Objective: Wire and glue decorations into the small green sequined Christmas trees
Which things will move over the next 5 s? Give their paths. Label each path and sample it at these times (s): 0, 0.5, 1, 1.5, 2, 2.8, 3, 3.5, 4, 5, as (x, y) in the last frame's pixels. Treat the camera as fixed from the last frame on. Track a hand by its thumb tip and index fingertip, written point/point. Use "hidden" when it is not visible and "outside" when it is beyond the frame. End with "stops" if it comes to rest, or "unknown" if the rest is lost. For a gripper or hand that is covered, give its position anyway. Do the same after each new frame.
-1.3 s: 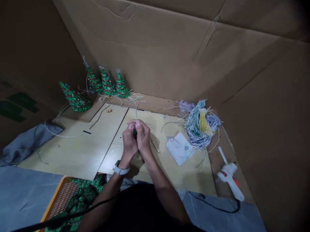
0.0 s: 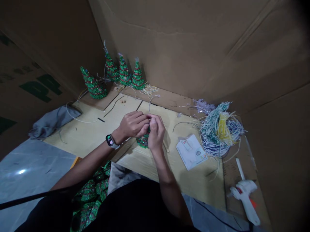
small green sequined Christmas tree: (143, 137) (148, 132) (147, 128) (148, 128) (149, 128) (148, 125) (147, 125) (148, 127) (147, 126) (148, 136)
left hand: (149, 125)/(146, 127) (146, 121)/(153, 129) (149, 117)/(150, 126) (145, 118)/(150, 128) (142, 116)/(151, 126) (143, 115)/(153, 128) (146, 116)/(153, 128) (146, 121)/(152, 130) (145, 116)/(150, 127) (153, 125)/(153, 126)
right hand: (153, 119)/(146, 117) (153, 120)/(149, 116) (152, 118)/(145, 116) (153, 118)/(145, 118) (155, 119)/(144, 120) (155, 120)/(144, 117) (154, 119)/(143, 116) (151, 121)/(144, 117) (153, 118)/(144, 121) (159, 120)/(147, 115)

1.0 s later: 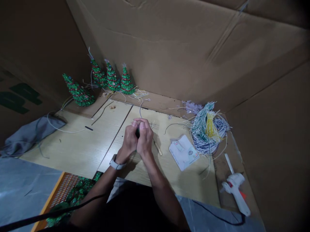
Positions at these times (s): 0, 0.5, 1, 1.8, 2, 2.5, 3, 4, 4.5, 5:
small green sequined Christmas tree: (138, 133) (139, 134) (139, 133) (137, 138) (137, 137) (138, 140) (137, 134) (139, 140) (142, 161) (136, 136)
left hand: (139, 122)/(141, 130) (135, 123)/(141, 132) (131, 121)/(142, 130) (132, 120)/(143, 132) (135, 121)/(143, 133) (136, 126)/(143, 134) (134, 121)/(141, 132) (143, 129)/(143, 130) (138, 130)/(133, 112) (132, 120)/(125, 112)
right hand: (142, 122)/(134, 121) (142, 123)/(135, 123) (145, 123)/(134, 126) (144, 125)/(133, 122) (143, 124)/(133, 121) (141, 125)/(134, 122) (142, 122)/(135, 126) (149, 124)/(137, 120) (147, 147)/(153, 119) (161, 143)/(164, 127)

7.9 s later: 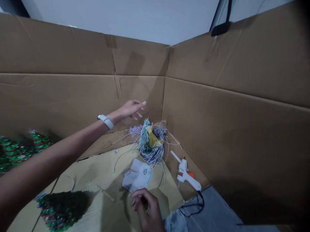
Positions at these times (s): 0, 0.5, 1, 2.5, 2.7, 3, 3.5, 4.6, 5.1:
left hand: (146, 104)/(143, 106) (95, 126)/(101, 126) (43, 188)/(57, 185) unknown
right hand: (138, 195)/(131, 198) (138, 179)/(134, 179) (142, 152)/(142, 152) unknown

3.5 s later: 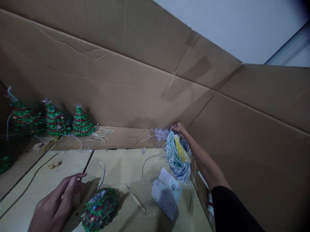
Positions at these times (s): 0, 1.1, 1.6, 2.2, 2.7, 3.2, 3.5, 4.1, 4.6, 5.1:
thin pale green wire: hidden (184, 114) (185, 113) (183, 109) hidden hidden hidden outside hidden (129, 200)
pair of thin pale wires: hidden (184, 114) (183, 114) (185, 113) (48, 186) outside outside outside outside outside

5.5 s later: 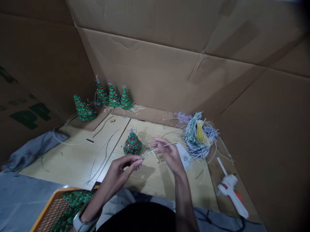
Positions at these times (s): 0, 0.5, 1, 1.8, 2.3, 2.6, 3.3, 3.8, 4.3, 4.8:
thin pale green wire: (157, 148) (164, 154) (170, 155) (165, 155) (161, 153) (161, 155) (162, 156) stops
left hand: (142, 162)/(142, 163) (147, 161)/(149, 156) (147, 156)/(147, 154) (141, 158)/(146, 153) (137, 157)/(143, 150) (137, 157)/(141, 152) stops
right hand: (158, 145)/(154, 139) (150, 154)/(149, 153) (153, 152)/(151, 151) (149, 151)/(148, 151) (146, 149)/(145, 149) (145, 151)/(144, 151) stops

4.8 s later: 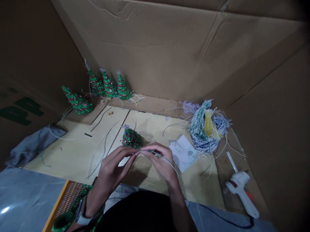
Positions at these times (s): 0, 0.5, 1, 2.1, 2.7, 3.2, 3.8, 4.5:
small green sequined Christmas tree: (131, 137) (131, 137) (131, 137) (131, 137) (131, 137) (131, 137) (131, 140) (135, 154)
thin pale green wire: (162, 158) (161, 158) (158, 157) (163, 156) (162, 159) (158, 154) (161, 143) (170, 146)
left hand: (134, 157)/(138, 153) (134, 158)/(138, 153) (132, 157)/(135, 153) (135, 157)/(138, 152) (134, 158)/(138, 154) (130, 156)/(134, 152) (124, 138)/(126, 128) (118, 129)/(137, 133)
right hand: (142, 152)/(141, 151) (141, 152)/(140, 151) (137, 153)/(136, 152) (145, 150)/(143, 150) (144, 152)/(142, 151) (140, 150)/(138, 150) (142, 140)/(142, 140) (148, 141)/(147, 142)

